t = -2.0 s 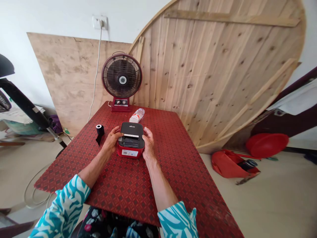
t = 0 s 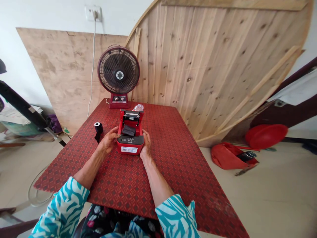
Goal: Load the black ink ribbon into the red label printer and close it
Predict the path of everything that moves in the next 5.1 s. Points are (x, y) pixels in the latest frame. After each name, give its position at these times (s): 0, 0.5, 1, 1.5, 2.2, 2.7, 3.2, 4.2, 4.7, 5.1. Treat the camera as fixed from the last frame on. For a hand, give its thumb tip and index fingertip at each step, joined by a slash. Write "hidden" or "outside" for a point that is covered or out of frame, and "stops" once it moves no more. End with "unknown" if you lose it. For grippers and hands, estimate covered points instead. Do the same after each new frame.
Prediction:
black ink ribbon roll: (99, 130) (99, 130) (99, 130) (99, 130) (99, 130) (99, 130) (101, 126) (129, 129) (132, 132) (135, 134)
black ink ribbon roll: (129, 131) (129, 131) (131, 131) (134, 130) (113, 122) stops
left hand: (119, 137)/(120, 128) (125, 125)/(126, 123) (130, 132)/(132, 129) (130, 132)/(135, 129) (110, 121)/(110, 118) (96, 121)/(95, 118) (102, 124)/(100, 120) (133, 129)/(133, 128) (131, 132)/(131, 132) (133, 141)/(134, 140)

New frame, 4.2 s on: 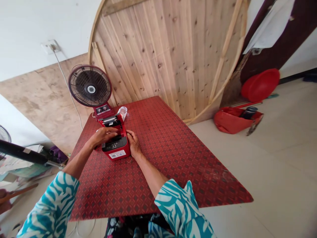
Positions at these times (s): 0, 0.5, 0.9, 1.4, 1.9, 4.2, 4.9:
black ink ribbon roll: (112, 137) (114, 138) (115, 140) (111, 141) (113, 146) (119, 142) (117, 140)
left hand: (116, 135)/(119, 134) (115, 138)/(117, 138) (117, 146)/(120, 145) (118, 155)/(120, 150) (118, 157)/(120, 150) (107, 147)/(105, 138) (117, 135)/(119, 135)
right hand: (128, 134)/(125, 131) (128, 134)/(125, 131) (128, 134)/(125, 131) (129, 129)/(127, 127) (125, 125)/(124, 128) unknown

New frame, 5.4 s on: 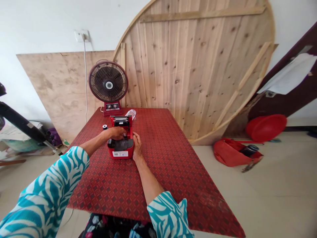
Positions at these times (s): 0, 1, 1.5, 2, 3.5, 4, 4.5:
black ink ribbon roll: (122, 139) (89, 135) (94, 136) stops
black ink ribbon roll: (105, 128) (105, 128) (105, 128) (105, 128) (122, 133) (123, 134) (123, 135)
left hand: (122, 139)/(125, 139) (91, 134)/(92, 128) (100, 130)/(101, 127) (104, 127)/(102, 124) (124, 136)/(125, 132) (121, 131)/(128, 131) (123, 134)/(125, 132)

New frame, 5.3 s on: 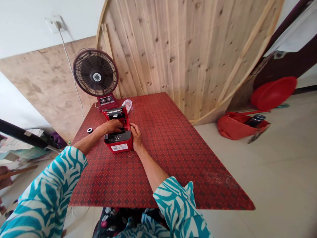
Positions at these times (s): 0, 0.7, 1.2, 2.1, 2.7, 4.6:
black ink ribbon roll: (117, 130) (119, 133) (119, 134) (120, 138) hidden (119, 132)
left hand: (121, 132)/(122, 133) (117, 132)/(119, 133) (119, 143)/(122, 143) (119, 150)/(123, 145) (110, 130)/(108, 126) (109, 138)/(111, 127)
right hand: (131, 127)/(129, 124) (132, 127)/(130, 125) (132, 127)/(130, 125) (133, 114)/(128, 119) (130, 125)/(130, 121) (133, 128)/(130, 124)

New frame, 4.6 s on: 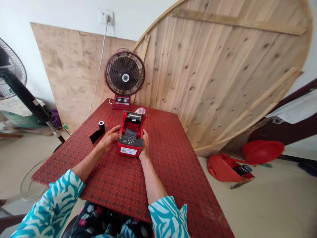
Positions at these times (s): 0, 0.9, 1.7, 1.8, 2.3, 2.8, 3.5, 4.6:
black ink ribbon roll: (102, 128) (102, 128) (102, 128) (102, 128) (102, 128) (103, 128) (137, 130) (138, 136)
black ink ribbon roll: (131, 134) (130, 133) (122, 121) (113, 119) (113, 124) stops
left hand: (121, 136)/(124, 126) (133, 135)/(132, 135) (119, 123)/(125, 118) (112, 119)/(115, 115) (112, 123)/(112, 119) (102, 129)/(103, 124) (131, 131)/(134, 127) (130, 137)/(131, 137)

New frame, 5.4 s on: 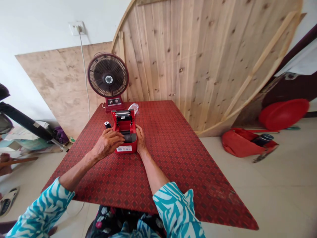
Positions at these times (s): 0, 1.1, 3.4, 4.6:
black ink ribbon roll: (126, 135) (123, 141) (124, 131) (125, 129)
left hand: (123, 142)/(125, 142) (121, 150)/(125, 146) (115, 138)/(117, 128) (125, 133)/(128, 130)

